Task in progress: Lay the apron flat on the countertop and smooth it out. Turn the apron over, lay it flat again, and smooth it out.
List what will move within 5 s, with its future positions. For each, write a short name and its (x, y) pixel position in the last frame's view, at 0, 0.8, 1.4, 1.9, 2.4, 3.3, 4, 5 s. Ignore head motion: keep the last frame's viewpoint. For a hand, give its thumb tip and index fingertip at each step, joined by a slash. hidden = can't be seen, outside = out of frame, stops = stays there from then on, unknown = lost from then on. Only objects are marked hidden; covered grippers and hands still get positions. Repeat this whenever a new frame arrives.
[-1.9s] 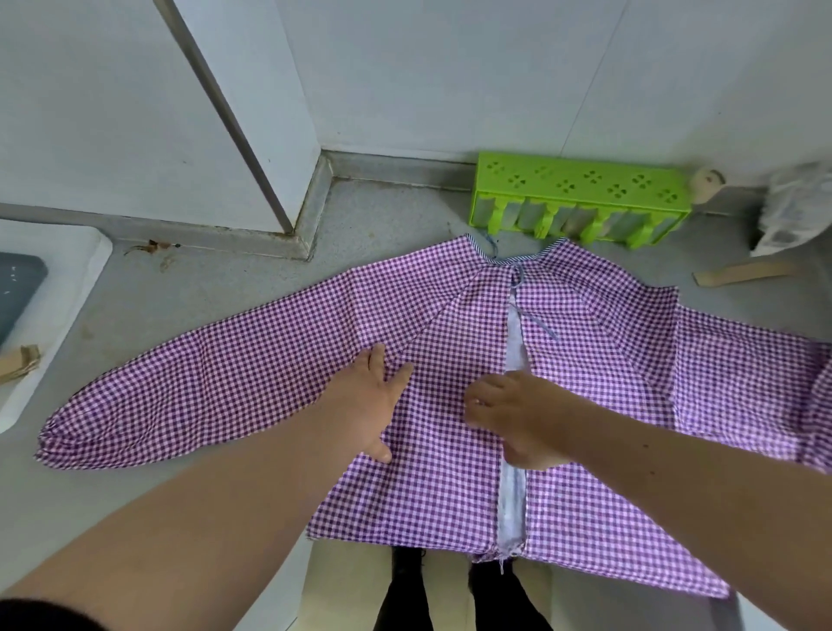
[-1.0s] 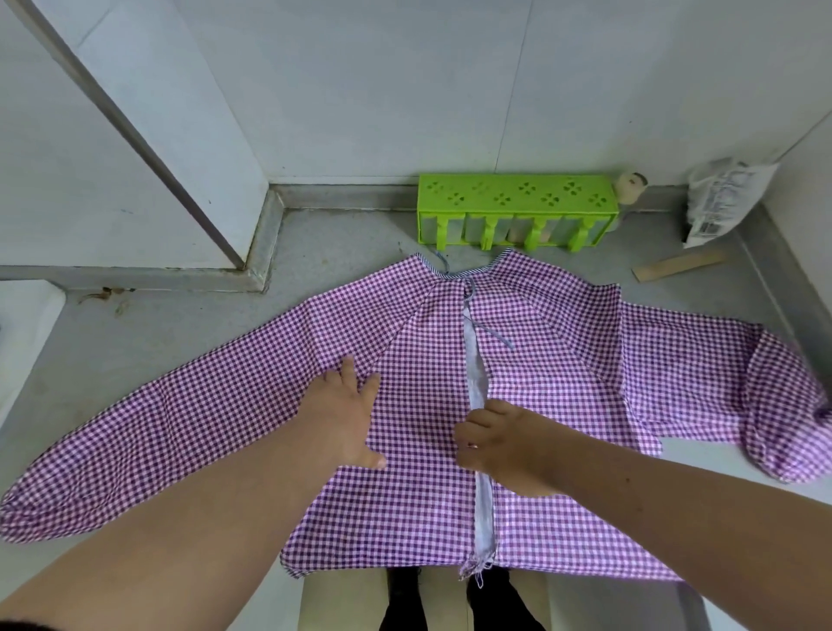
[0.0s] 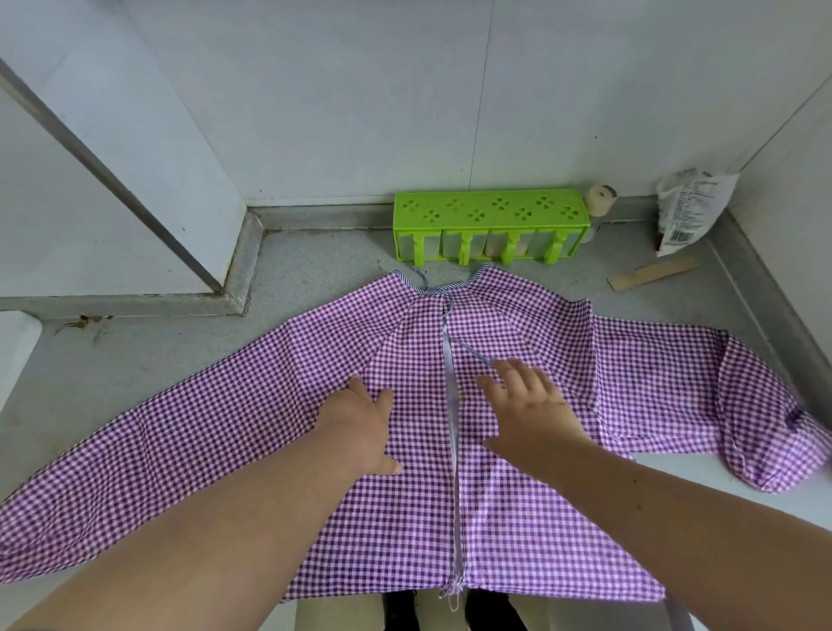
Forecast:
purple gingham long-sleeved apron: (432, 416) (470, 415) (472, 415) (451, 414) (451, 412) (448, 422) (442, 422) (191, 548)
left hand: (405, 466)/(387, 381) (462, 444)/(460, 363) (453, 438)/(458, 353) (442, 436)/(431, 347) (395, 350)/(396, 318) (347, 303)/(332, 322) (315, 285)/(334, 303) outside
right hand: (484, 434)/(481, 372) (587, 394)/(608, 357) (521, 432)/(521, 356) (471, 474)/(452, 395) (517, 384)/(508, 343) (531, 322)/(540, 330) (561, 269)/(537, 276) (72, 95)/(193, 156)

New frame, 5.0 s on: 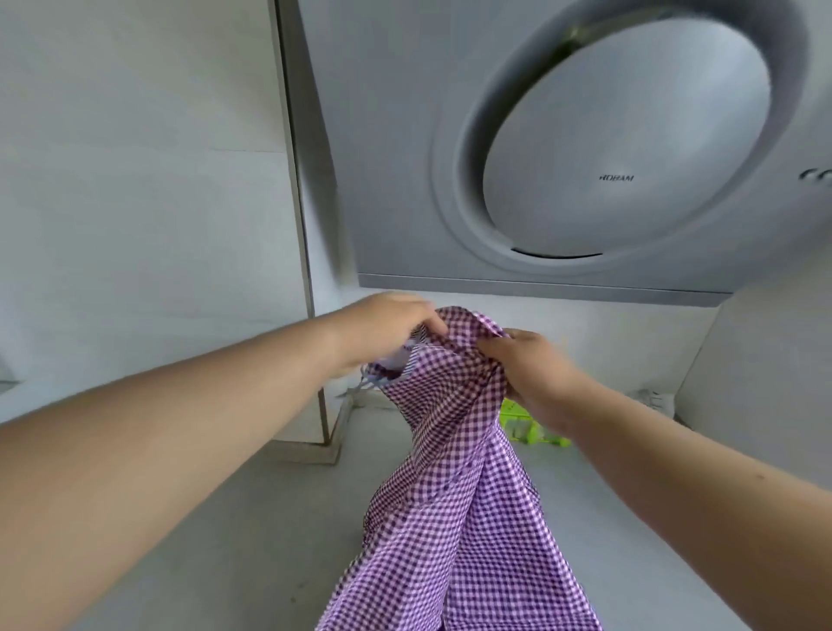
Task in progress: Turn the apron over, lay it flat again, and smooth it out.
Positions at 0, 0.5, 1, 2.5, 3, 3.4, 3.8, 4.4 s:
purple gingham long-sleeved apron: (452, 488) (448, 462) (440, 464) (416, 529) (399, 603) outside outside outside
right hand: (471, 345)/(467, 357) (504, 286)/(459, 289) (520, 323)/(507, 329) (444, 392)/(421, 384) (395, 430)/(387, 451) (456, 564)/(420, 575) (540, 570)/(519, 598) (585, 542)/(591, 557)

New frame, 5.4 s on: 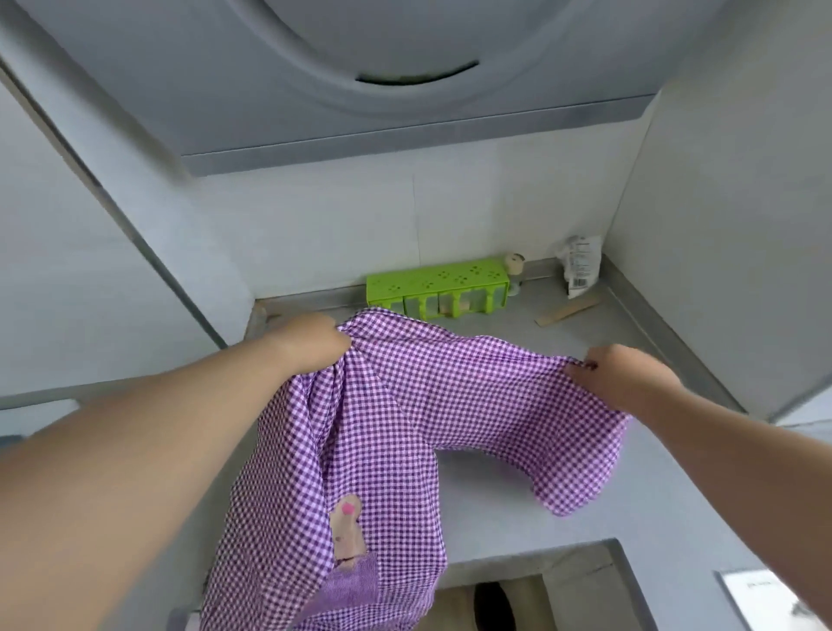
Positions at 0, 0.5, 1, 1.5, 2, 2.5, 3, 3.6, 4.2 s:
purple gingham long-sleeved apron: (377, 462) (450, 438) (440, 450) (435, 450) (425, 460) (427, 458) (426, 456) (426, 446) (419, 445)
left hand: (343, 335)/(329, 353) (422, 341)/(410, 355) (426, 360)/(413, 360) (343, 366)/(336, 373) (334, 406)/(327, 392) (349, 405)/(346, 407) (360, 411)/(359, 422) (363, 358)/(352, 367) (328, 437)/(331, 441)
right hand: (566, 364)/(589, 382) (551, 366)/(551, 360) (441, 412)/(444, 380) (449, 403)/(483, 367) (456, 420)/(439, 370) (463, 426)/(442, 370) (465, 427)/(443, 370) (434, 413)/(430, 364) (439, 403)/(423, 355)

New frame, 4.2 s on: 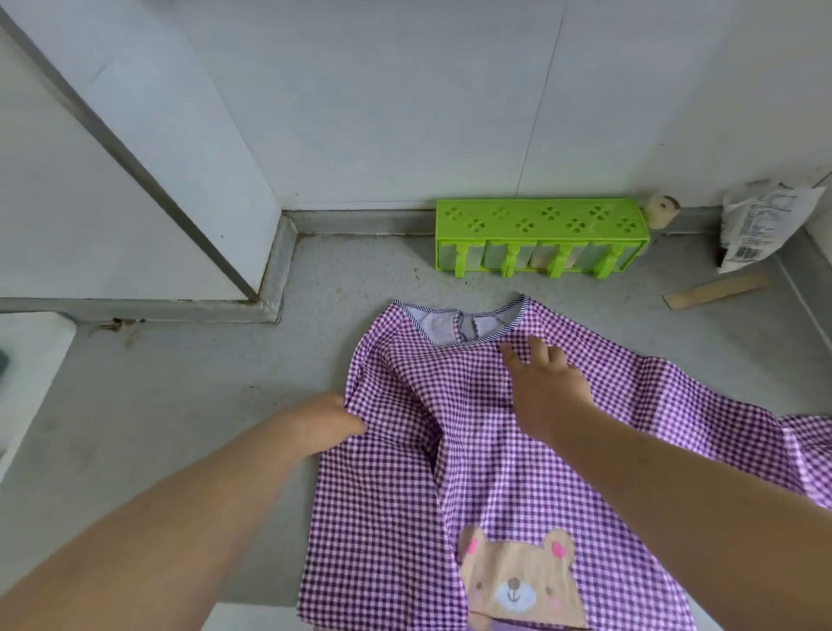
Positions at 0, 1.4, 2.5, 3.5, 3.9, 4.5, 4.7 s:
purple gingham long-sleeved apron: (487, 462) (460, 472) (453, 467) (435, 459) (434, 455) (424, 446) (426, 438)
left hand: (367, 430)/(369, 432) (311, 506)/(300, 481) (294, 513)/(315, 440) (228, 462)/(225, 465) (253, 477)/(242, 488) (265, 423)/(267, 404) (307, 481)/(316, 427)
right hand: (520, 405)/(505, 334) (441, 459)/(468, 358) (442, 448)/(476, 352) (433, 459)/(459, 363) stops

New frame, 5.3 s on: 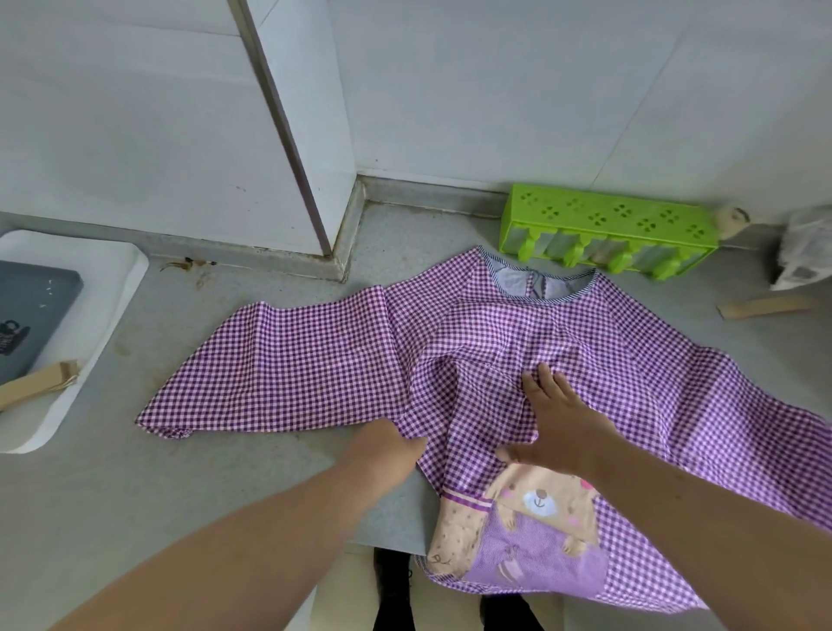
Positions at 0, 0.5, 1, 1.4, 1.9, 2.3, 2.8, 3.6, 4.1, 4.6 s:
purple gingham long-sleeved apron: (514, 410) (512, 405) (519, 403) (528, 406) (526, 437) (520, 450) (510, 464) (507, 461) (514, 446) (532, 432)
left hand: (422, 438)/(406, 451) (386, 423)/(390, 434) (417, 456)/(421, 467) (436, 483)/(439, 486) (399, 503)/(407, 503) (386, 507)/(400, 512) (372, 569)/(347, 570) (348, 554)/(323, 533) (391, 524)/(400, 451) (411, 495)/(389, 404)
right hand: (493, 450)/(529, 364) (520, 458)/(533, 362) (506, 474)/(562, 409) (531, 493)/(549, 415) (532, 591)/(555, 451) (552, 593)/(540, 481) (561, 604)/(553, 462) (561, 602)/(555, 456) (577, 537)/(601, 449) (618, 536)/(639, 432)

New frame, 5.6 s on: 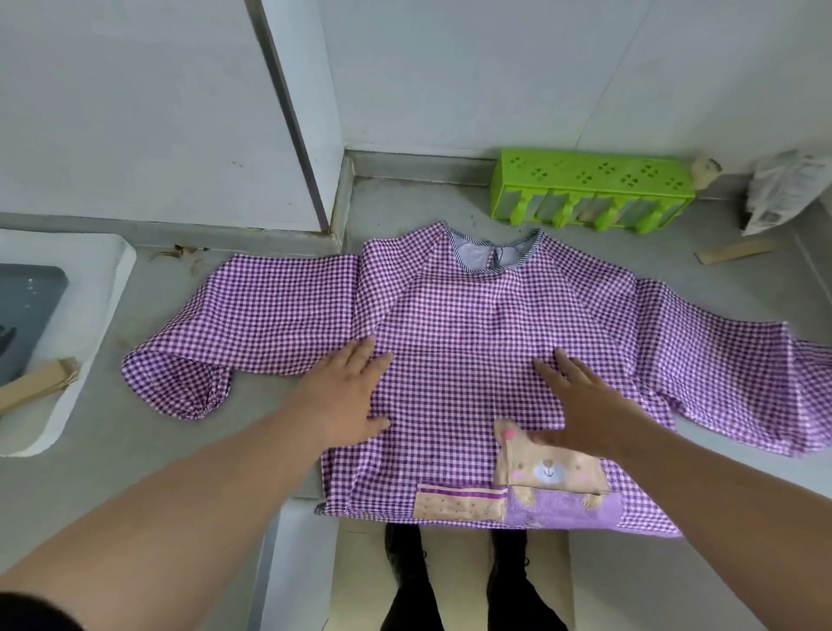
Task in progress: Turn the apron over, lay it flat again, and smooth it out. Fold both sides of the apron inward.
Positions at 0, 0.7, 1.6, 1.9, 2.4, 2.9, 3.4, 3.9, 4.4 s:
purple gingham long-sleeved apron: (474, 377) (538, 372) (536, 374) (534, 379) (518, 377) (509, 372) (504, 373) (492, 369) (495, 367)
left hand: (393, 415)/(384, 344) (406, 449)/(418, 349) (381, 457)/(386, 351) (412, 423)/(389, 345) (400, 413)/(372, 346) (372, 399)/(361, 345) (290, 355)/(264, 367) (225, 320)/(233, 330) (176, 271)/(192, 267)
right hand: (521, 433)/(541, 349) (628, 426)/(687, 347) (630, 430)/(680, 352) (556, 440)/(560, 354) (535, 410)/(550, 330) (506, 409)/(514, 315) (503, 411)/(512, 312) stops

